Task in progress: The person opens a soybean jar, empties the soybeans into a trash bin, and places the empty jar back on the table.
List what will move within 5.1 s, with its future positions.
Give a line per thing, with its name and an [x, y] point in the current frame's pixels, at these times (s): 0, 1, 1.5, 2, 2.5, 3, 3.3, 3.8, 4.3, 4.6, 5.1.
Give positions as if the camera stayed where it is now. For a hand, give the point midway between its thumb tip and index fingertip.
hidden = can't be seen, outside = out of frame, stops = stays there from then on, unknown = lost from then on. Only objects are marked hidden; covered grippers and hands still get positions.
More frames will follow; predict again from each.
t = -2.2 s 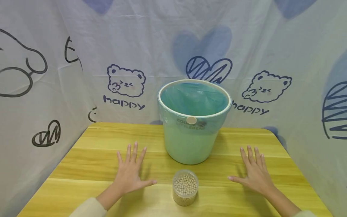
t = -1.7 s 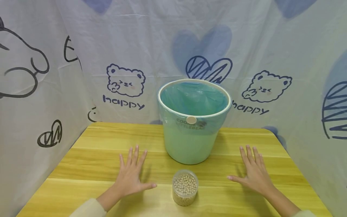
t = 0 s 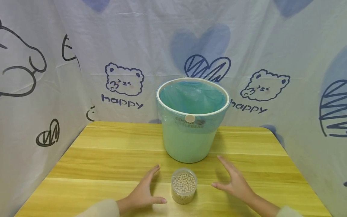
clear plastic jar of soybeans: [184, 187] [184, 187] [184, 187] [184, 186] [184, 186] [184, 185] [185, 181] [185, 176] [185, 170] [186, 168] [186, 165]
round translucent plastic lid: [184, 182] [184, 182] [184, 182] [184, 182] [184, 181] [184, 181] [185, 178] [185, 172] [186, 167] [186, 165] [187, 162]
left hand: [162, 178] [175, 182] [179, 182] [181, 182] [182, 182] [183, 182] [183, 179] [182, 173] [183, 169] [183, 167] [184, 163]
right hand: [211, 166] [191, 174] [186, 178] [185, 178] [184, 178] [184, 177] [185, 174] [185, 168] [186, 164] [187, 162] [187, 159]

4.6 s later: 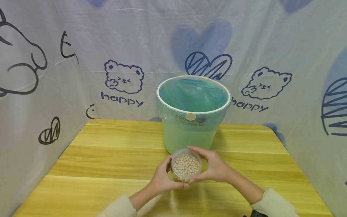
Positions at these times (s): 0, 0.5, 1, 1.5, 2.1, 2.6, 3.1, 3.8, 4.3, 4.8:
right hand: [188, 161] [187, 158] [184, 154] [184, 155] [185, 156] [185, 157] [185, 159] [187, 159] [188, 157] [189, 155]

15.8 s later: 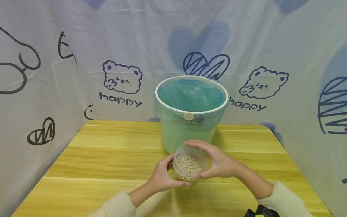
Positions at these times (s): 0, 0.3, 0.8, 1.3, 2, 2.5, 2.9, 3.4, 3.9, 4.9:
clear plastic jar of soybeans: [187, 166] [183, 165] [178, 164] [177, 164] [176, 163] [175, 163] [175, 163] [175, 163] [176, 162] [169, 158]
round translucent plastic lid: [190, 160] [194, 157] [206, 158] [214, 164] [212, 175] [211, 182] [210, 186] [210, 188] stops
left hand: [185, 163] [181, 162] [176, 160] [175, 160] [173, 160] [172, 159] [172, 159] [172, 159] [172, 159] [167, 154]
right hand: [188, 157] [191, 155] [203, 155] [209, 161] [207, 172] [207, 179] [206, 182] [205, 184] [204, 184] [216, 150]

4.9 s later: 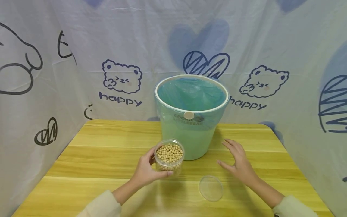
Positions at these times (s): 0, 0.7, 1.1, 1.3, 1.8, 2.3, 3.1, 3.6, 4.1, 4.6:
clear plastic jar of soybeans: [169, 157] [167, 149] [161, 140] [158, 136] [153, 125] [150, 116] [151, 104] [153, 101] [153, 91] [159, 83]
left hand: [167, 154] [165, 146] [159, 139] [156, 135] [151, 125] [148, 116] [150, 104] [152, 101] [152, 91] [158, 85]
right hand: [216, 149] [217, 124] [211, 114] [209, 111] [212, 102] [214, 95] [214, 97] unknown

